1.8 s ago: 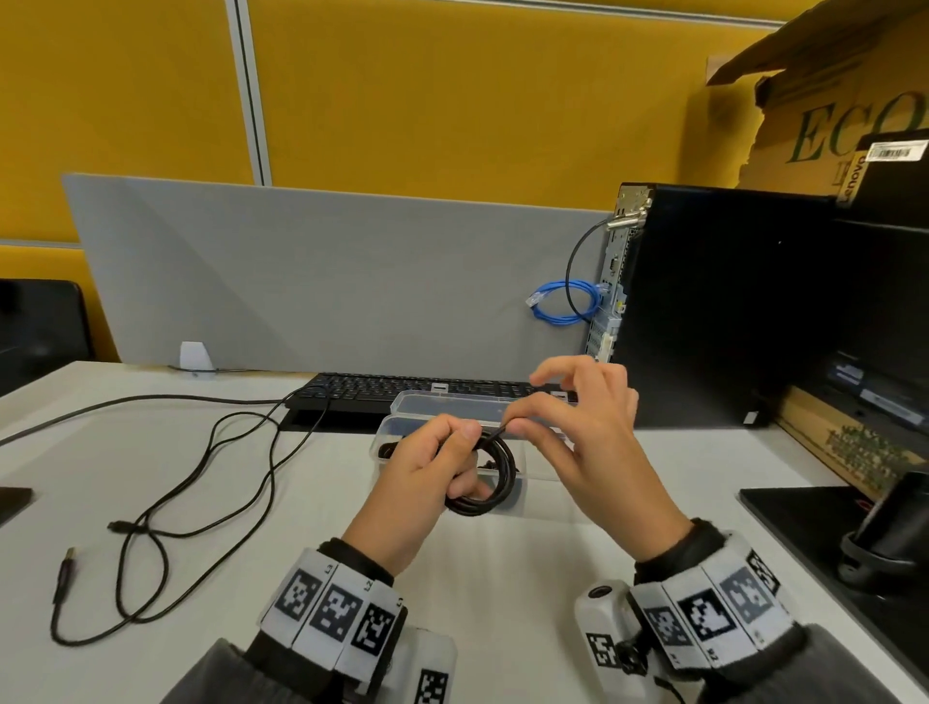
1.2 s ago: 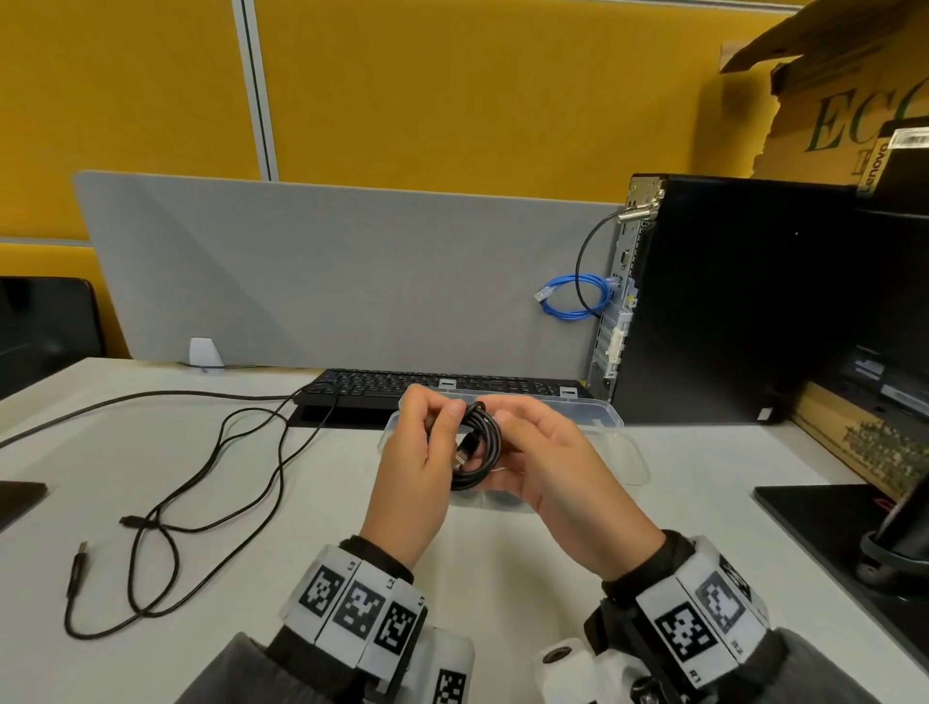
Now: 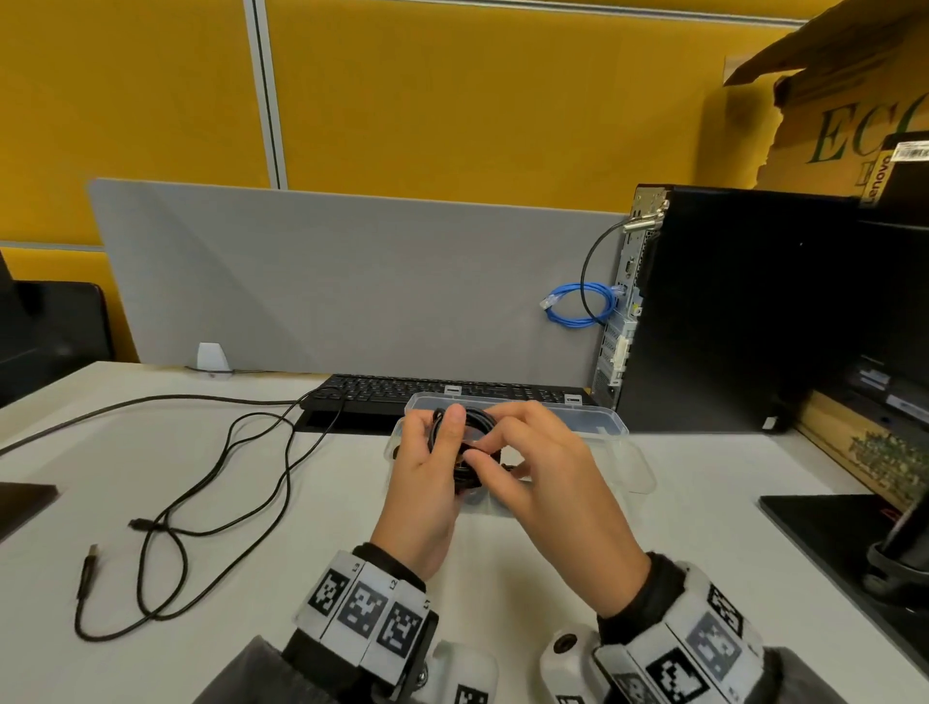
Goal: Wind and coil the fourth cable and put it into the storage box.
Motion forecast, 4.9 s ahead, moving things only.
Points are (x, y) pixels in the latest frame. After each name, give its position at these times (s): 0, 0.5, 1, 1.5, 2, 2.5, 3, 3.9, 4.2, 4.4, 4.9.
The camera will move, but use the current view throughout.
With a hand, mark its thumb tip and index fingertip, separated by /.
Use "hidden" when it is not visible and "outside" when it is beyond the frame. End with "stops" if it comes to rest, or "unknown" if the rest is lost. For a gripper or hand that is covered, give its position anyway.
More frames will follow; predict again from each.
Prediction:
black USB cable: (464, 447) (451, 455) (535, 443) (576, 454) (562, 465) (559, 472) (556, 476) (558, 481) (557, 485) (557, 483) (561, 499)
black USB cable: (203, 518) (203, 518) (203, 518) (203, 518) (203, 518) (203, 518) (203, 518) (203, 518) (203, 518) (203, 518) (271, 466)
left hand: (458, 404)/(469, 422) (421, 397)/(460, 401) (536, 354)/(553, 426) (569, 449)/(557, 424) (556, 473)/(545, 476) (554, 479)/(556, 474) (548, 479)/(539, 473) (546, 507)/(551, 456) (543, 497)/(542, 477) (543, 501)/(541, 482) (370, 427)/(380, 429)
right hand: (468, 452)/(476, 458) (467, 480)/(467, 458) (534, 408)/(513, 392) (574, 424)/(558, 424) (552, 440)/(536, 444) (561, 476)/(563, 467) (555, 471)/(539, 448) (557, 477)/(547, 471) (562, 496)/(551, 481) (558, 488)/(546, 476) (444, 440)/(445, 434)

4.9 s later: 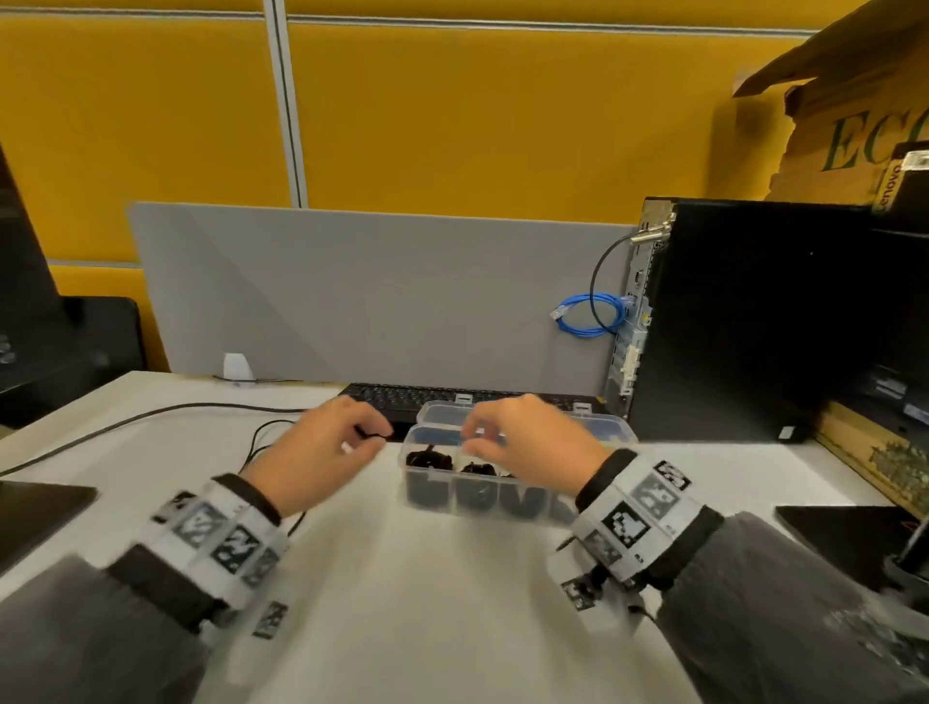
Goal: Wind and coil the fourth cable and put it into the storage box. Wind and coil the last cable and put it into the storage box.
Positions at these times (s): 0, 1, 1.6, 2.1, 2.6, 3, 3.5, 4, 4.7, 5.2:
black USB cable: (290, 472) (327, 391) (487, 410) (540, 363) (501, 426) (502, 527) (518, 339) (477, 448) (454, 485) (448, 468)
left hand: (384, 434)/(393, 437) (254, 417)/(236, 456) (489, 403)/(471, 427) (415, 388)/(385, 413) (516, 412)/(490, 433) (533, 429)/(516, 409) (479, 365)/(506, 384) (485, 414)/(517, 466) (438, 400)/(470, 401) (459, 404)/(492, 417)
right hand: (453, 448)/(455, 442) (595, 250)/(590, 289) (486, 445)/(478, 413) (787, 313)/(785, 360) (511, 435)/(507, 461) (528, 458)/(523, 374) (585, 366)/(572, 348) (513, 417)/(493, 411) (462, 539)/(461, 568) (462, 547)/(459, 566)

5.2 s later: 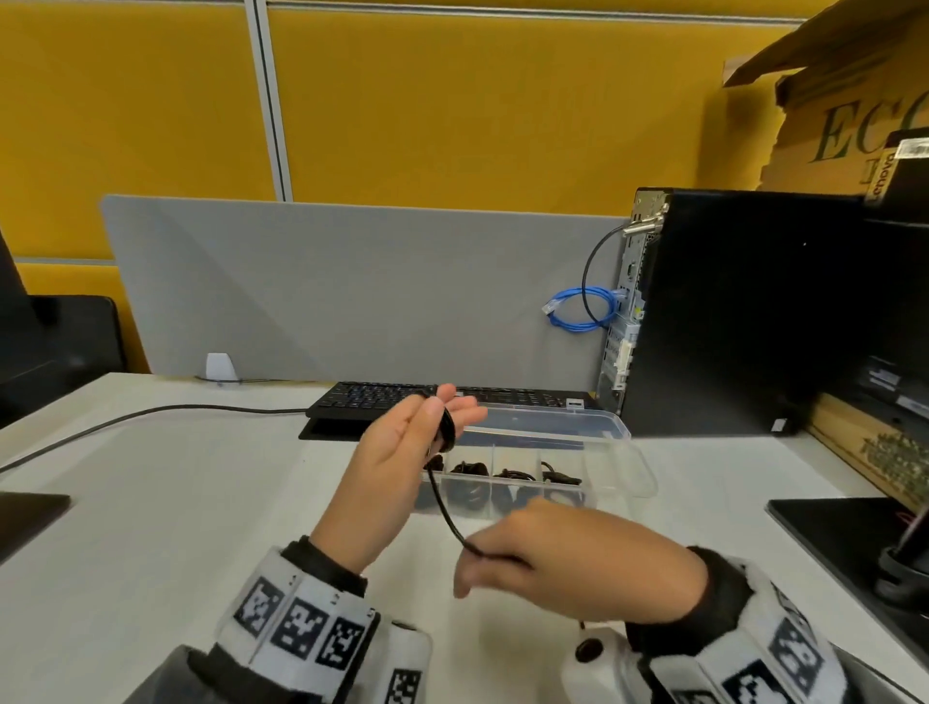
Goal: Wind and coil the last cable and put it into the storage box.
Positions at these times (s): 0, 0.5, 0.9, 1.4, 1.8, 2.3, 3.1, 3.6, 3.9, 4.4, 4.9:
black USB cable: (440, 467) (332, 396) (444, 455) (417, 440) (430, 443) (428, 445) (429, 448) (459, 465) (447, 440) (419, 436) (455, 500)
left hand: (449, 402)/(484, 415) (304, 365)/(322, 389) (430, 415)/(462, 465) (408, 404)/(451, 408) (418, 401)/(477, 416) (411, 390)/(475, 409) (449, 440)/(463, 463) (491, 476)/(507, 492) (456, 419)/(498, 417) (399, 385)/(464, 402) (474, 475)/(464, 515)
right hand: (454, 552)/(451, 571) (623, 389)/(611, 408) (536, 425)/(527, 370) (455, 503)/(457, 529) (471, 511)/(469, 523) (471, 511)/(462, 517) (502, 482)/(476, 425) (492, 414)/(478, 425) (468, 529)/(445, 540) (477, 495)/(471, 500) (467, 444)/(441, 471)

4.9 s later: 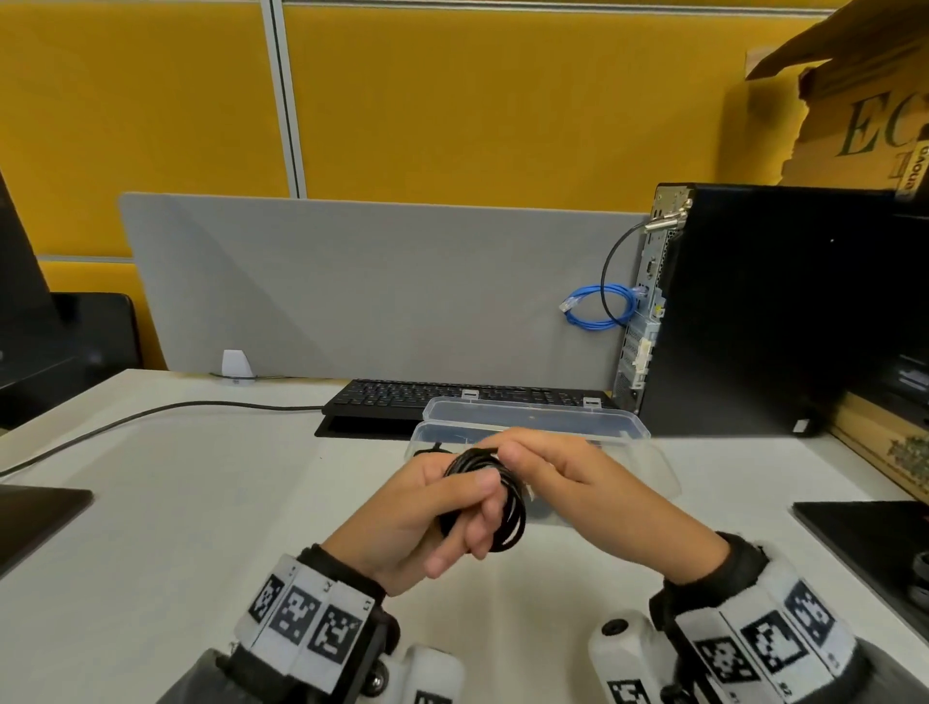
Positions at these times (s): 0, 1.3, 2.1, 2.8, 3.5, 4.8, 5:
black USB cable: (483, 499) (485, 473) (480, 468) (438, 448) (470, 463) (453, 458) (460, 456)
left hand: (506, 474)/(495, 515) (473, 427)/(472, 477) (477, 440)/(492, 474) (434, 416)/(453, 416) (464, 418)/(485, 430) (444, 422)/(463, 440) (450, 426)/(462, 441)
right hand: (494, 443)/(465, 469) (500, 438)/(481, 440) (486, 446)/(471, 442) (503, 436)/(500, 441) (523, 410)/(497, 423) (482, 435)/(465, 458) (428, 488)/(432, 486)

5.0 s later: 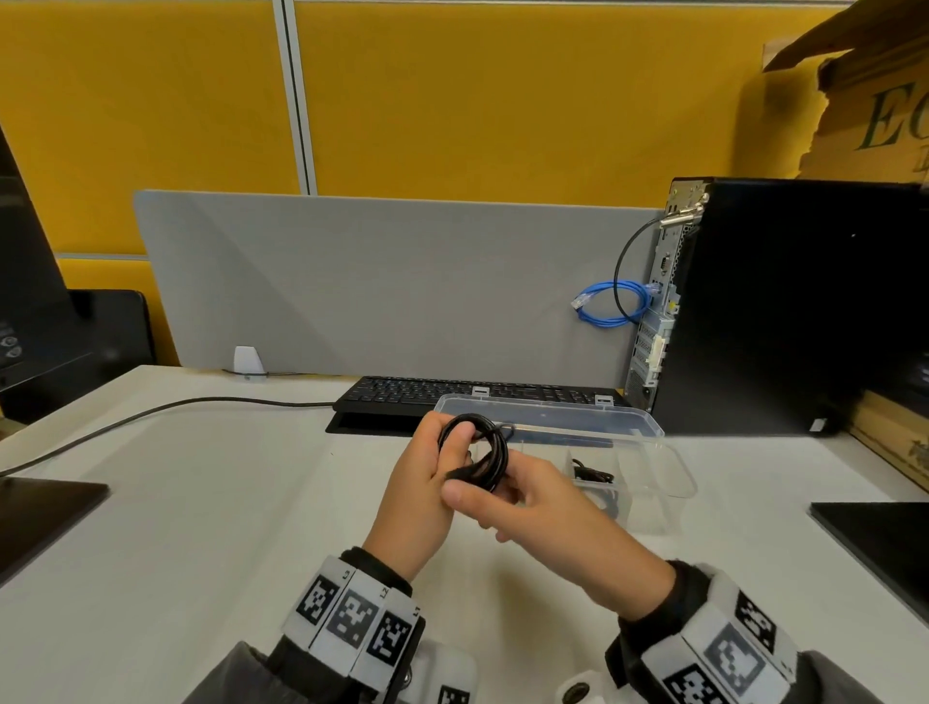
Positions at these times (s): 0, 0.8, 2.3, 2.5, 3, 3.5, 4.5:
black USB cable: (475, 453) (474, 450) (471, 463) (457, 464) (472, 461) (482, 474) (643, 427)
left hand: (464, 423)/(476, 438) (474, 418)/(482, 431) (489, 437)/(511, 420) (469, 422)/(486, 429) (474, 418)/(489, 439) (522, 471)/(507, 459) (664, 454)/(641, 433)
right hand: (444, 485)/(446, 483) (480, 454)/(483, 440) (485, 470)/(482, 497) (470, 470)/(476, 504) (505, 426)/(483, 428) (488, 459)/(474, 447) (645, 401)/(635, 406)

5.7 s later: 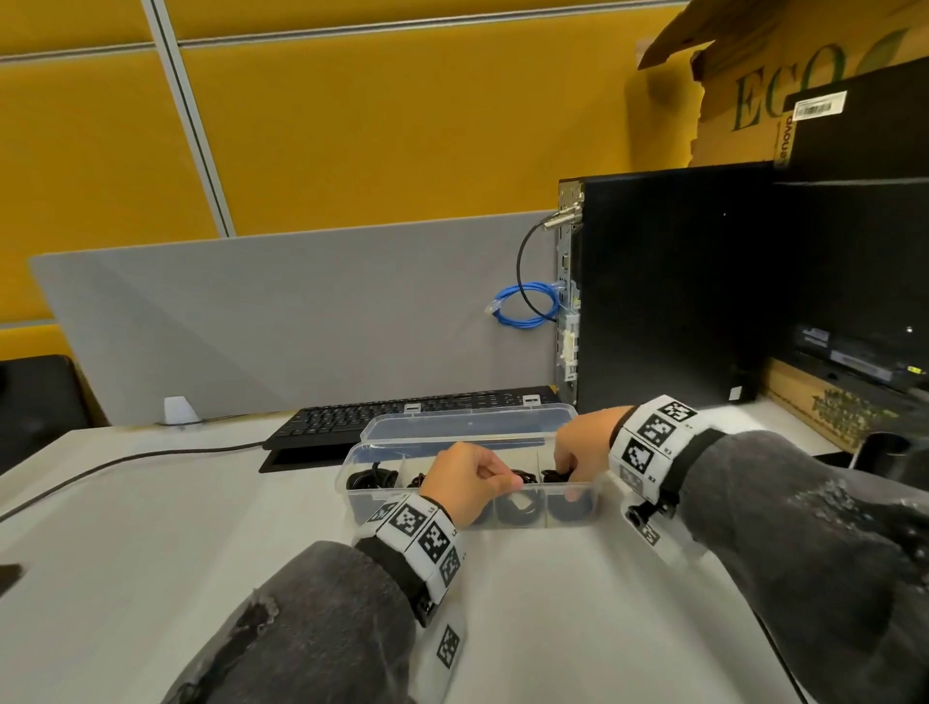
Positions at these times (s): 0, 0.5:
left hand: (521, 473)/(513, 477) (437, 463)/(438, 439)
right hand: (561, 502)/(575, 483) (546, 452)/(548, 423)

